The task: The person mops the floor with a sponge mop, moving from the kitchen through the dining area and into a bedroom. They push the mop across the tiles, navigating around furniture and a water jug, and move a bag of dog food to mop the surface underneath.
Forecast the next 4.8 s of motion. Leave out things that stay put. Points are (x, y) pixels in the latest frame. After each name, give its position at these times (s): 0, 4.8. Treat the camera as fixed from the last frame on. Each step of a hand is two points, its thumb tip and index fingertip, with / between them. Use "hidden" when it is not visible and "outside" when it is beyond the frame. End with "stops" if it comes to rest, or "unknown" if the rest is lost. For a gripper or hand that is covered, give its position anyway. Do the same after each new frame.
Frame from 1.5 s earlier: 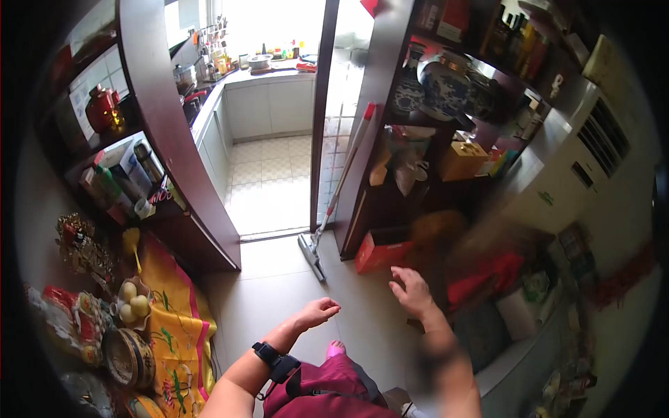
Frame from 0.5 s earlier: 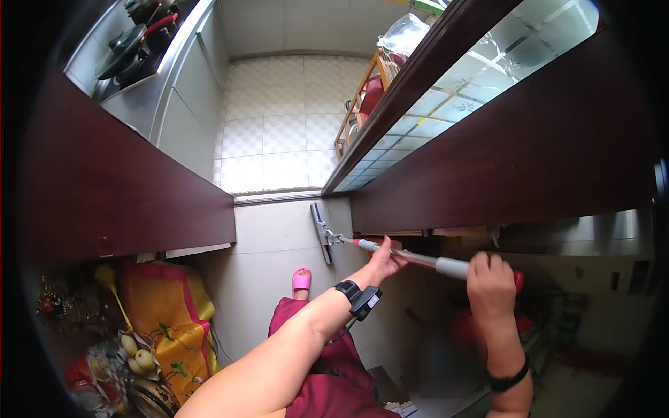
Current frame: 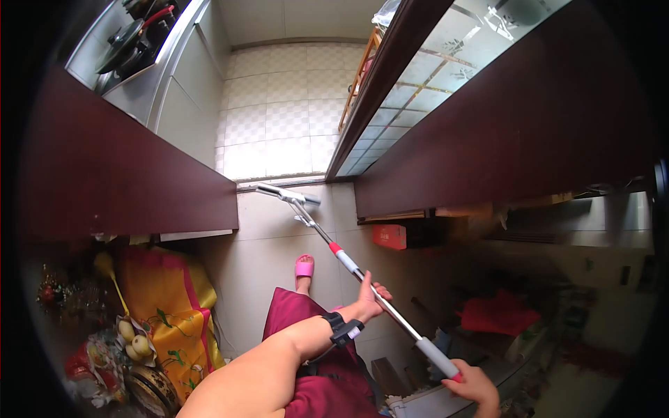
sponge mop with red and grey handle: (343, 257) (358, 371)
left hand: (369, 271)/(374, 287) (351, 417)/(354, 416)
right hand: (445, 381)/(451, 366) outside

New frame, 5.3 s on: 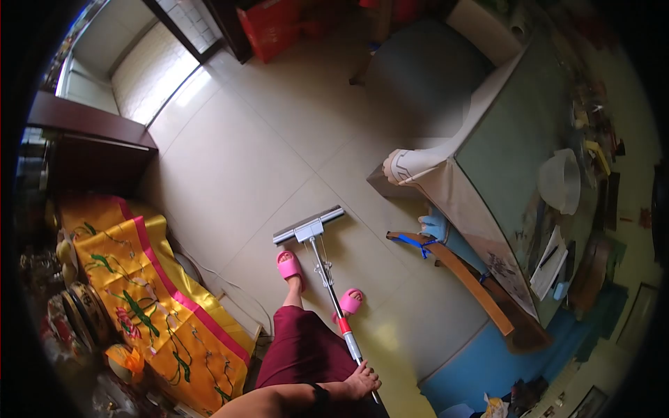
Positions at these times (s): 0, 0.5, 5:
sponge mop with red and grey handle: (321, 179) (304, 191) hidden

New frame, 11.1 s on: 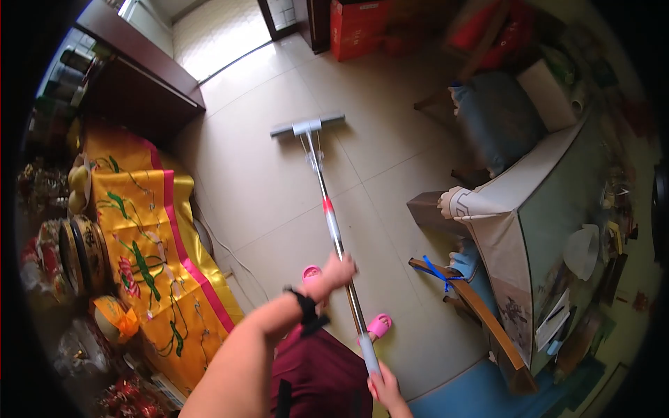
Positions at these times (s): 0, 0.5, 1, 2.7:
sponge mop with red and grey handle: (329, 214) (336, 262) (341, 302) (295, 346)

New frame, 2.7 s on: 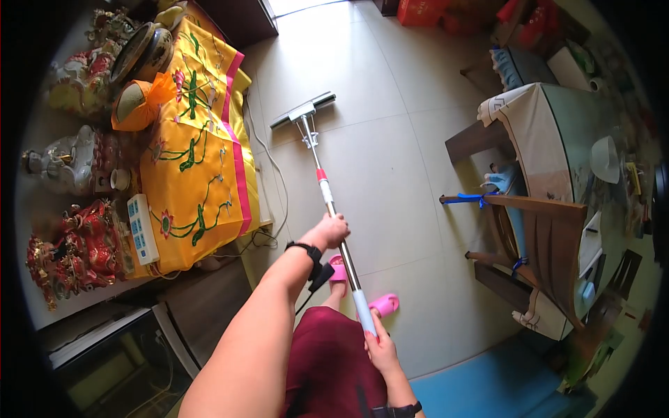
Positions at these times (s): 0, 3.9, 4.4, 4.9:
sponge mop with red and grey handle: (325, 187) (346, 354) (346, 379) (346, 400)
left hand: (337, 243)/(339, 242) (347, 377)/(348, 375) unknown
right hand: (368, 338)/(374, 320) outside unknown

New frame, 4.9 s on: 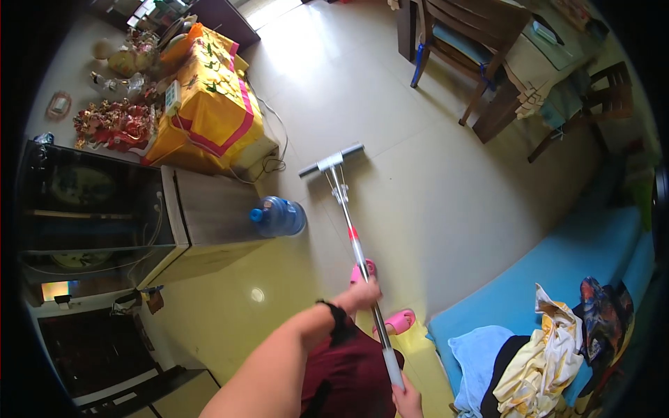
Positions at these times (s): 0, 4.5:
sponge mop with red and grey handle: (355, 242) (278, 357)
left hand: (370, 295)/(369, 296) (254, 383)/(254, 381)
right hand: (395, 386)/(399, 374) outside

